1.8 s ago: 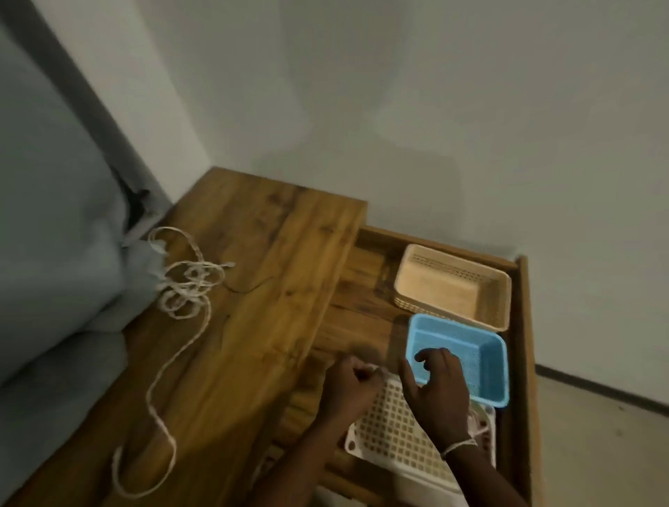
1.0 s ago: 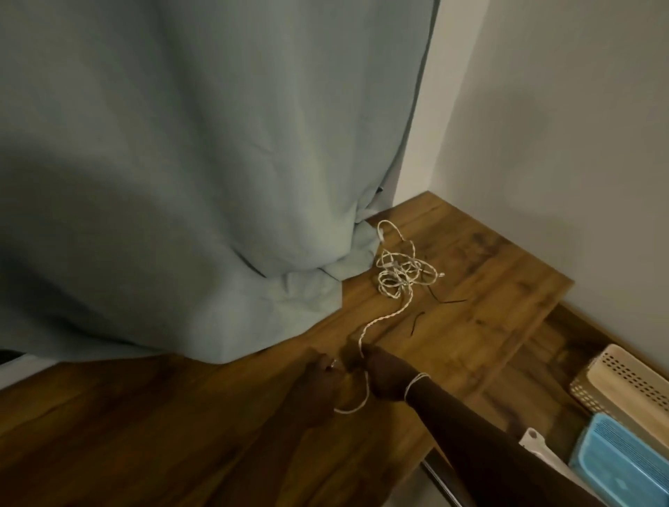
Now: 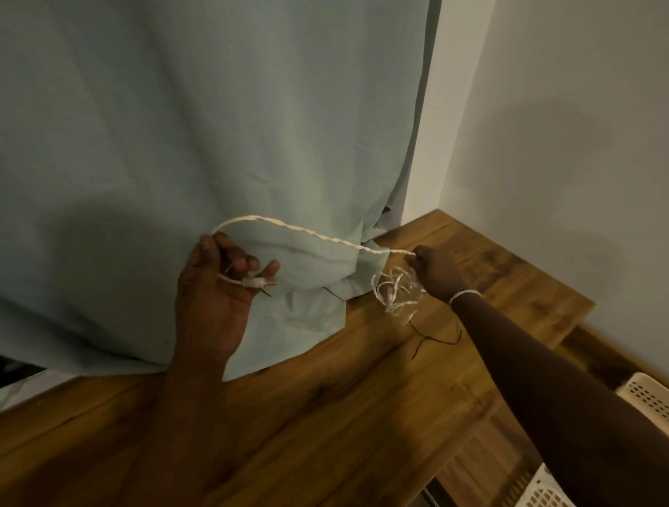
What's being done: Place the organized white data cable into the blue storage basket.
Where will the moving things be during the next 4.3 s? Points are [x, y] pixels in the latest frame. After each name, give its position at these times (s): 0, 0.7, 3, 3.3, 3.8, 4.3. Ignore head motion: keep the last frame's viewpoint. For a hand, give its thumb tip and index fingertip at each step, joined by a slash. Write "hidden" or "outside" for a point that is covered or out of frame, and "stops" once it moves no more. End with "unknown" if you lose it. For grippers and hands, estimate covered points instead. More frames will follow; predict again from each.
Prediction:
white twisted data cable: [345, 243] [348, 320] [353, 291] [346, 325] [346, 315] [365, 295]
thin white tangled cable: [395, 293] [368, 353] [332, 417] stops
left hand: [215, 242]/[236, 248] [359, 329]/[331, 298] [243, 336]/[247, 351] [283, 309]/[278, 329] [316, 269]/[307, 288] [323, 263]/[317, 277]
right hand: [409, 257]/[411, 268] [345, 306]/[344, 306] [449, 282]/[441, 290] [432, 307]/[427, 327] [355, 339]/[338, 320] [366, 315]/[364, 293]

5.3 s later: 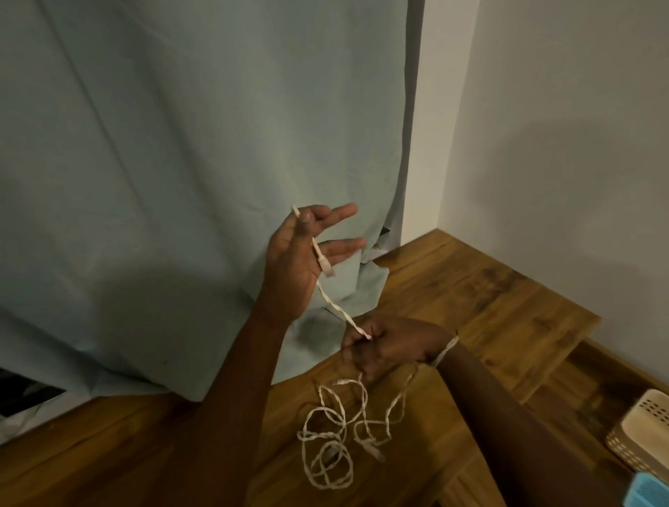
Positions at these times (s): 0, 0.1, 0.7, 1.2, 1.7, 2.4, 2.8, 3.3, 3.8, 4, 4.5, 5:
white twisted data cable: [358, 329] [361, 323] [394, 275] [418, 268] [422, 286] [405, 296] [355, 314] [390, 281] [361, 275] [355, 279] [378, 285] [388, 307]
left hand: [312, 215]/[334, 220] [332, 236]/[346, 232] [366, 240]/[376, 271] [393, 294]/[386, 327] [361, 302]/[373, 302] [376, 289]/[378, 326] [322, 218]/[333, 213] [375, 283]/[377, 314] [328, 215]/[350, 236] [347, 214]/[361, 199] [368, 262]/[358, 285] [382, 286]/[382, 298]
right hand: [350, 348]/[346, 358] [361, 341]/[362, 352] [383, 257]/[378, 286] [451, 208]/[442, 224] [458, 222]/[449, 234] [413, 236]/[406, 241] [356, 314]/[352, 326] [370, 284]/[377, 265] [357, 287]/[358, 304] [358, 314]/[349, 303] [388, 273]/[389, 276] [386, 277]/[403, 280]

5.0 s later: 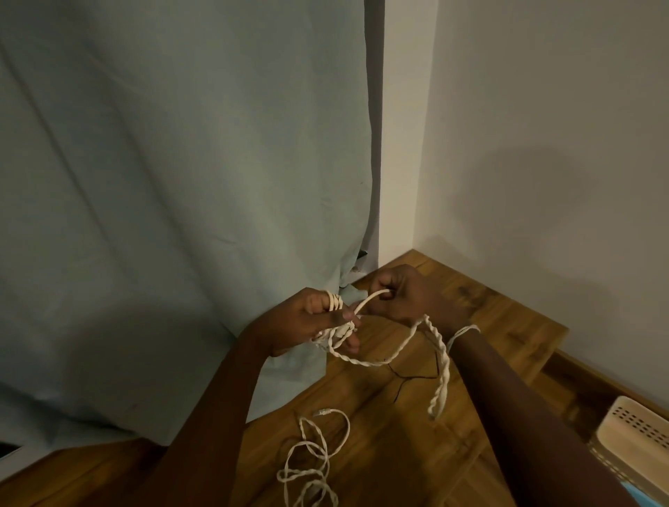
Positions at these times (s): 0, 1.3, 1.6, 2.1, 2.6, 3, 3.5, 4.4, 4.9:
white twisted data cable: [361, 335] [337, 326] [332, 330] [349, 308] [368, 305] [349, 314] [335, 325] [330, 308] [316, 306]
left hand: [354, 314]/[355, 326] [342, 281]/[337, 305] [331, 281]/[334, 302] [333, 295]/[344, 311] [366, 321]/[360, 340] [340, 297]/[344, 321] [326, 279]/[329, 304] [340, 276]/[358, 274] [316, 295]/[322, 275]
right hand: [358, 305]/[374, 306] [349, 342]/[346, 334] [348, 340]/[339, 315] [384, 281]/[379, 275] [399, 279]/[391, 279] [362, 314]/[365, 285] [345, 345]/[337, 313] [332, 325]/[326, 315] [343, 340]/[341, 334]

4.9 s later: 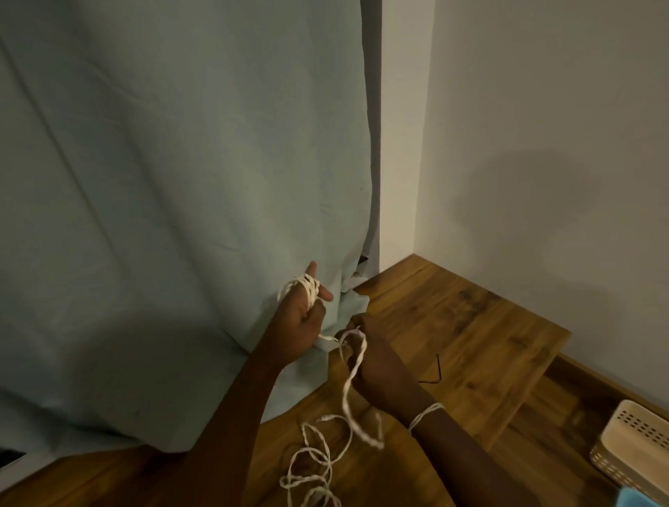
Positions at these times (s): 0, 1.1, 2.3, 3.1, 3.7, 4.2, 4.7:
white twisted data cable: [317, 312] [348, 335] [337, 327] [289, 291] [332, 322] [331, 304] [351, 341]
left hand: [317, 300]/[323, 280] [363, 354]/[355, 376] [339, 300]/[353, 315] [307, 274]/[310, 256] [324, 292]/[362, 288] [352, 307]/[362, 286] unknown
right hand: [344, 345]/[342, 339] [364, 340]/[361, 304] [354, 342]/[365, 330] [351, 352]/[346, 367] [350, 294]/[345, 294] [344, 389]/[351, 404] [345, 335]/[339, 309]

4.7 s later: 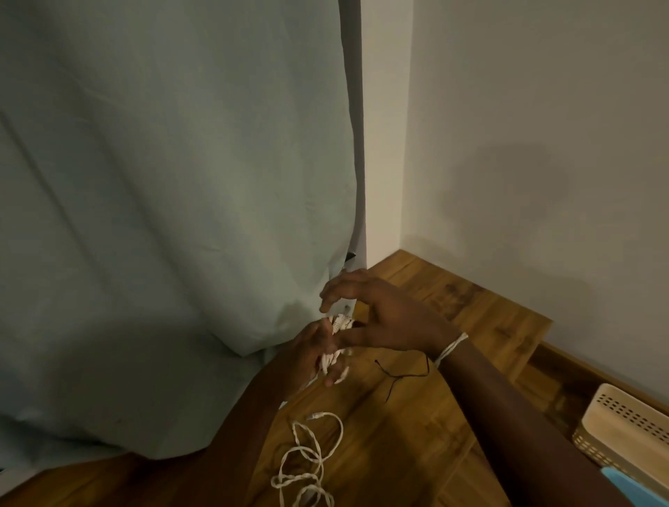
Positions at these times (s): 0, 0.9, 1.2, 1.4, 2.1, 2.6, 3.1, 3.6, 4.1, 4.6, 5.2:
white twisted data cable: [337, 340] [364, 308] [371, 314] [364, 323] [345, 348] [336, 347] [343, 326] [356, 323] [335, 322] [364, 319] [374, 315]
long black cable tie: [409, 375] [409, 375] [409, 375] [409, 375] [405, 383] [404, 350] [361, 335] [418, 323] [358, 328] [381, 329] [391, 326]
right hand: [331, 334]/[324, 308] [371, 259]/[370, 285] [375, 270]/[369, 292] [363, 281]/[358, 304] [413, 358]/[425, 369] [400, 320]/[395, 321] [359, 335]/[360, 342] [358, 309]/[362, 314] [388, 331]/[392, 334] [395, 294]/[390, 286] [382, 289]/[373, 280]

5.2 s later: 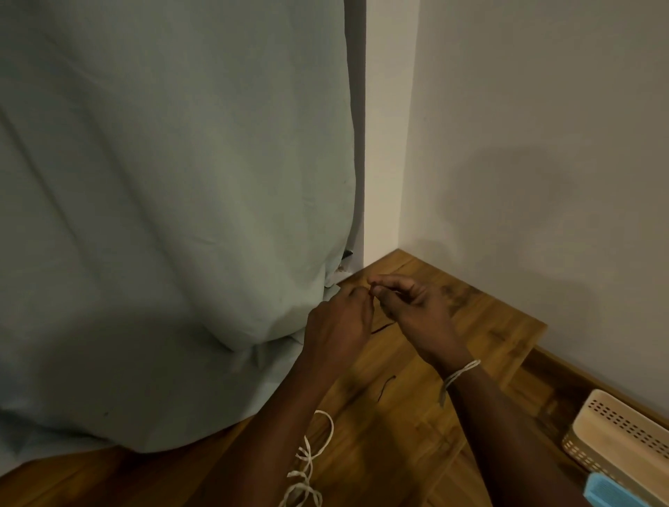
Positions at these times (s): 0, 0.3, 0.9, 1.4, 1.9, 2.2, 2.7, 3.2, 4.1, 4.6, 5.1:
white twisted data cable: [368, 314] [374, 312] hidden hidden hidden [364, 338] [354, 342] [351, 365] [358, 359] [352, 350] [339, 344]
long black cable tie: [385, 325] [388, 324] [385, 324] [387, 328] [393, 331] [390, 337] [372, 336] [367, 312] [376, 307] [380, 311] [366, 336]
left hand: [365, 291]/[359, 300] [368, 298]/[363, 301] [362, 290]/[357, 301] [371, 297]/[364, 303] [367, 295]/[362, 306] [374, 304]/[372, 312] [361, 307]/[363, 303] [355, 328]/[361, 334] [364, 340]/[367, 339] [360, 338]/[365, 337] [358, 339]/[357, 329]
right hand: [377, 288]/[368, 279] [387, 285]/[375, 283] [384, 293]/[377, 288] [383, 295]/[377, 291] [382, 304]/[378, 300] [381, 298]/[375, 305] [377, 292]/[372, 300] [403, 271]/[390, 281] [427, 242]/[406, 251] [429, 237]/[410, 245] [362, 334]/[365, 326]

